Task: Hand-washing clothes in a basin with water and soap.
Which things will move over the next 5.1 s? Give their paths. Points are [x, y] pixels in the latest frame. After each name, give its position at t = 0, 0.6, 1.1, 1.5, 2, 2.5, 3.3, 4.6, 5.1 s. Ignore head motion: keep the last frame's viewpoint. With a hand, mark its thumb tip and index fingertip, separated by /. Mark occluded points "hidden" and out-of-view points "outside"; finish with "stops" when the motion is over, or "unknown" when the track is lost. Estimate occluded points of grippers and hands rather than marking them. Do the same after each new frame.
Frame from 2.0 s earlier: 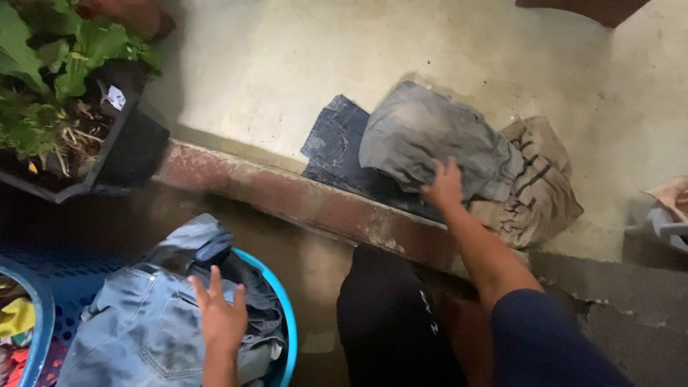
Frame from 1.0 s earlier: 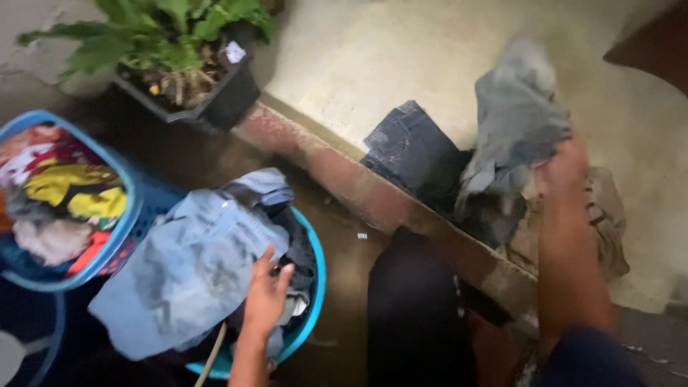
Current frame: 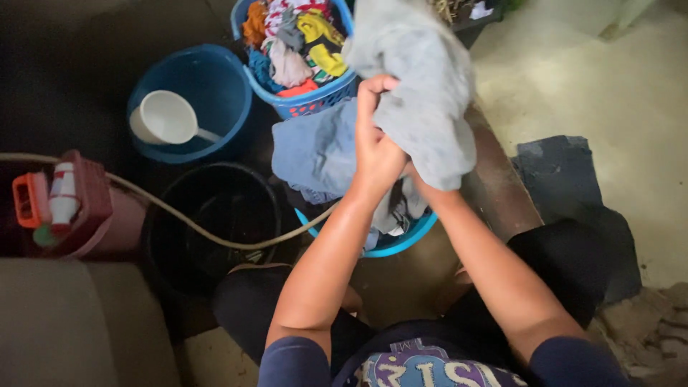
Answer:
light grey denim shorts: [417, 86] [329, 131] [330, 145] [332, 138] [325, 139] stops
dark blue denim shorts: hidden [347, 223] [347, 223] [347, 223] [336, 198] [337, 216] [347, 225] [360, 219] [365, 242]
left hand: [407, 107]/[391, 89] [285, 181]/[240, 175] [345, 202]/[326, 171] [338, 198]/[323, 163] [353, 212]/[340, 202] [357, 228]/[348, 229] [357, 242]/[338, 234] [353, 218]/[344, 223] [284, 187]/[285, 187]
right hand: [392, 169]/[409, 122] [362, 172]/[356, 122] [374, 186]/[356, 148] [374, 181]/[357, 140] [361, 174]/[361, 174] [370, 228]/[371, 229] [384, 241]/[385, 241] [385, 206]/[389, 206] [308, 195]/[308, 190]

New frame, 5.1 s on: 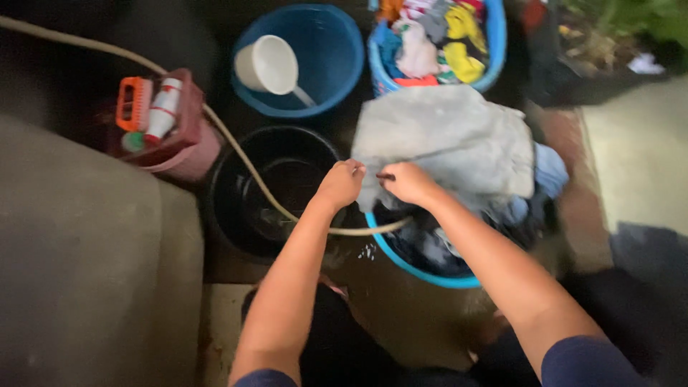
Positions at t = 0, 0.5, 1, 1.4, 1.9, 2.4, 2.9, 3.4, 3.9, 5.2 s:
white plastic water dipper: [269, 66] [245, 72] [245, 78] [254, 85] [292, 53] [274, 62] [291, 69] [487, 197] [547, 239] [599, 223]
left hand: [365, 171]/[362, 170] [314, 169]/[309, 164] [308, 172]/[304, 166] [313, 168]/[310, 163] [319, 169]/[316, 164] [323, 168]/[320, 164] [333, 162]/[328, 163] [397, 185]/[394, 186] [441, 218]/[438, 221] [456, 238]/[470, 222]
right hand: [383, 185]/[383, 180] [316, 124]/[311, 118] [293, 118]/[296, 101] [291, 124]/[296, 109] [328, 91]/[331, 89] [311, 88]/[307, 105] [346, 98]/[345, 118] [486, 218]/[486, 227] [534, 258]/[536, 261] [577, 264]/[571, 256]

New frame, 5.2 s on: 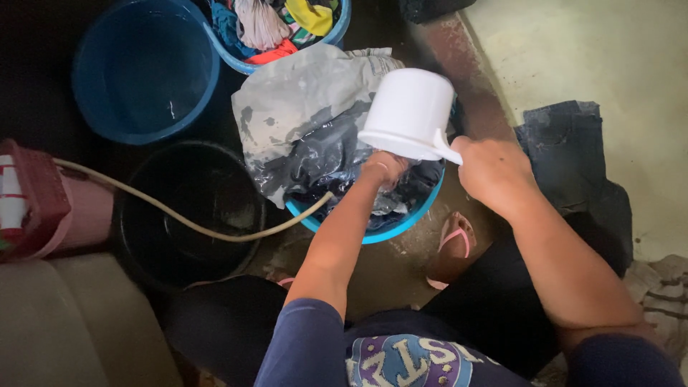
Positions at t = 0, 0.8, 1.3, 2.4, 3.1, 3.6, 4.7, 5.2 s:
white plastic water dipper: [409, 113] [298, 123] [226, 69] [180, 77] [264, 115] [383, 162] [353, 132] [255, 81]
left hand: [390, 182]/[399, 162] [316, 175]/[312, 183] [293, 181]/[286, 181] [270, 177]/[261, 178] [288, 162]/[289, 166] [349, 166]/[347, 168] [369, 161]/[371, 142] [365, 196]/[363, 193]
right hand: [466, 163]/[462, 158] [343, 168]/[341, 151] [243, 109]/[241, 91] [211, 82]/[212, 98] [332, 119]/[338, 141] [433, 186]/[432, 192] [410, 195]/[408, 189] [280, 106]/[279, 102]

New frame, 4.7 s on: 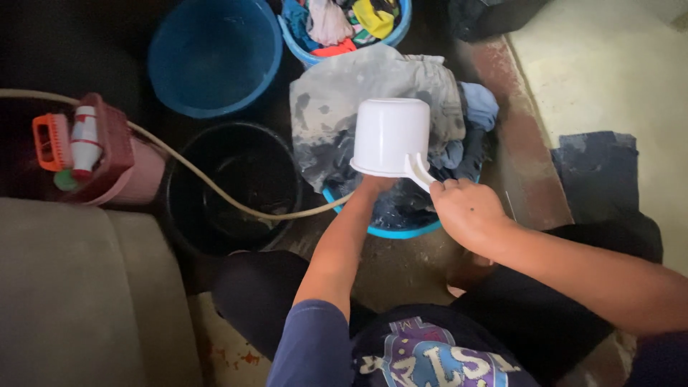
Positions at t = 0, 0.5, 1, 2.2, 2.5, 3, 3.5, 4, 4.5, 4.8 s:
white plastic water dipper: [391, 138] [299, 80] [203, 60] [209, 36] stops
dark blue denim shorts: [396, 210] [396, 210] hidden [380, 200] [385, 197] [384, 193] [398, 181] [408, 180] [362, 195] [352, 213]
beige water hose: [199, 174] [199, 174] [199, 174] [199, 174] [199, 174] [199, 174] [199, 174] [199, 174] [199, 174] [186, 196]
left hand: [400, 168]/[404, 150] [392, 201]/[390, 199] [356, 185]/[352, 181] [385, 226]/[362, 213] [380, 219]/[374, 219] [374, 218]/[370, 219] [388, 194]/[378, 201] [371, 173]/[348, 192] [340, 201]/[328, 191] [316, 231]/[318, 216]
right hand: [447, 201]/[445, 195] [334, 105]/[332, 102] [211, 87]/[213, 86] [397, 223]/[396, 220] [397, 215]/[401, 214] [404, 202]/[405, 204] [410, 186]/[414, 188] [409, 165]/[410, 163] [377, 186]/[380, 172] [372, 243]/[361, 227]

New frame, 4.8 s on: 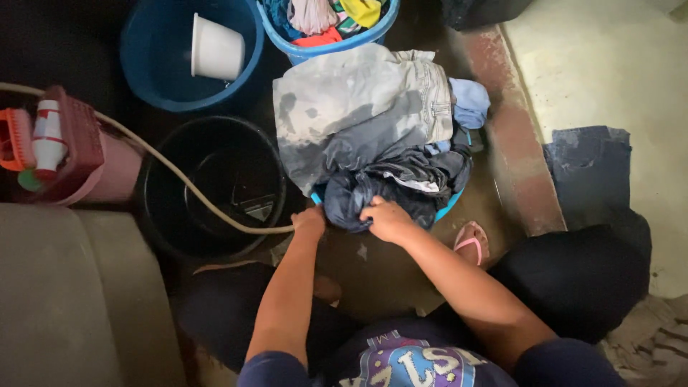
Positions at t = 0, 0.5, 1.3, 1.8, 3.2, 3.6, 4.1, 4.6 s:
dark blue denim shorts: [355, 202] [358, 200] [367, 201] [372, 198] [413, 147] [386, 181] [383, 178] [383, 195]
left hand: [315, 219]/[317, 205] [316, 180]/[313, 180] [347, 207]/[363, 180] [359, 206]/[368, 175] [342, 158]/[341, 140] [336, 183]/[335, 162] [384, 228]/[364, 181] [377, 219]/[370, 200]
right hand: [372, 232]/[361, 217] [383, 213]/[373, 207] [384, 214]/[378, 207] [388, 210]/[374, 195] [476, 140]/[450, 125] [378, 179]/[367, 176] [407, 233]/[387, 193] [386, 209]/[388, 197]

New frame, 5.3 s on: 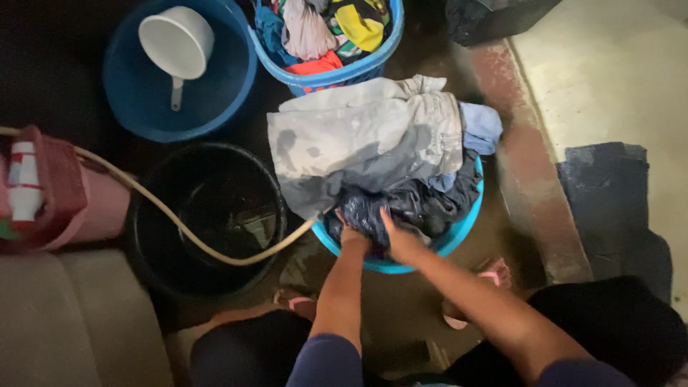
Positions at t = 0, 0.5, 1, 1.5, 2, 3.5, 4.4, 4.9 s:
dark blue denim shorts: [368, 215] [369, 221] [363, 225] [410, 292] [470, 231] [374, 238] [373, 247] [391, 270]
left hand: [376, 239]/[368, 214] [376, 241]/[371, 219] [366, 256]/[352, 234] [375, 276]/[317, 239] [388, 281]/[353, 252] [354, 267]/[348, 253] [339, 217]/[342, 197] [294, 232]/[299, 206]
right hand: [387, 248]/[385, 204] [382, 244]/[380, 210] [387, 227]/[389, 224] [434, 240]/[456, 256] [560, 304]/[561, 309] [372, 276]/[374, 266] [415, 236]/[423, 202] [495, 207]/[481, 195]

